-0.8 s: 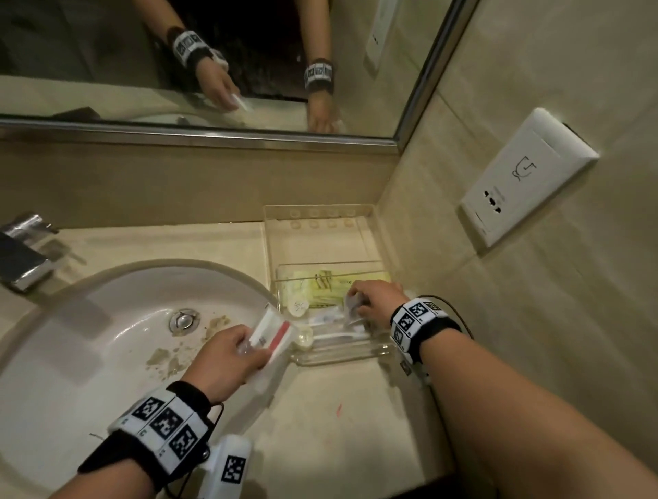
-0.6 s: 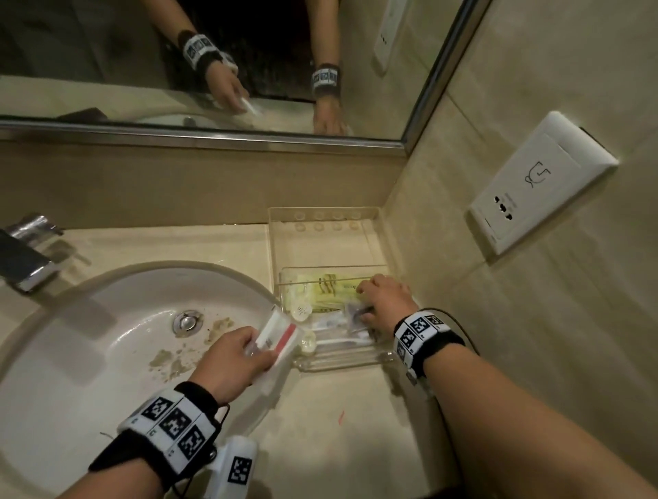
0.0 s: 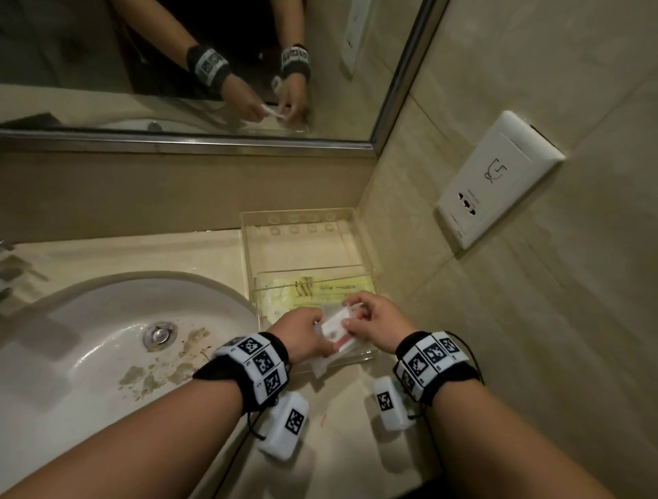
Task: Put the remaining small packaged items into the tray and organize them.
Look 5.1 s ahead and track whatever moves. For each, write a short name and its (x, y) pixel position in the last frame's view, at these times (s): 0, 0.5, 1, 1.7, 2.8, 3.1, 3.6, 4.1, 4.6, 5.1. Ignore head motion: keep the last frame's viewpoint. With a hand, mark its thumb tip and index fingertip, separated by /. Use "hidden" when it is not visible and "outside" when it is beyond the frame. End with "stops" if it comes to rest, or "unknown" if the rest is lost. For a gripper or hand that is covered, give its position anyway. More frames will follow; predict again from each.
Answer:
small white packet with red stripe: (336, 329) (359, 322) (356, 320) (360, 309) (356, 311) (355, 312) (351, 320) (352, 323) (352, 327) (353, 332)
dark razor in clear wrapper: (344, 307) (358, 300) stops
left hand: (338, 346)/(335, 333) (331, 320)/(336, 316) (332, 327)/(341, 321) (353, 344)/(339, 350) (326, 328)/(322, 295) (338, 347)/(330, 317) (328, 364)/(317, 333) (320, 358)/(312, 317) (306, 334)/(306, 293) (313, 356)/(303, 310)
right hand: (343, 322)/(342, 307) (362, 322)/(369, 307) (355, 334)/(360, 325) (351, 328)/(356, 318) (328, 317)/(333, 291) (336, 332)/(343, 311) (333, 355)/(339, 331) (330, 338)/(330, 304) (319, 317)/(323, 293) (313, 346)/(318, 305)

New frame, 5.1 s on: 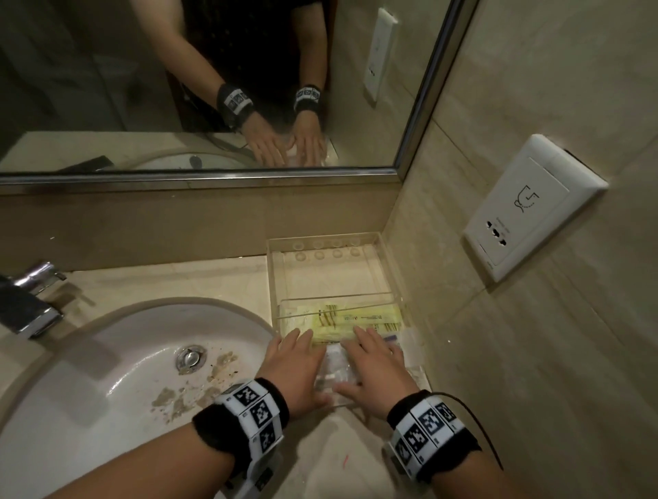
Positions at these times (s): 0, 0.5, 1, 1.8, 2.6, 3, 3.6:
clear plastic drawer tray: (342, 348) (344, 350) (345, 349) (338, 321) (334, 299) (332, 289) (328, 279)
left hand: (333, 391)/(325, 340) (306, 402)/(312, 386) (274, 449)/(291, 418) (312, 376)/(313, 322) (298, 333)/(301, 297) (292, 316)/(306, 293) (290, 326)/(302, 306)
right hand: (334, 380)/(340, 335) (373, 396)/(360, 382) (392, 431)/(371, 403) (379, 371)/(359, 349) (361, 339)/(357, 289) (365, 325)/(355, 286) (367, 310)/(352, 286)

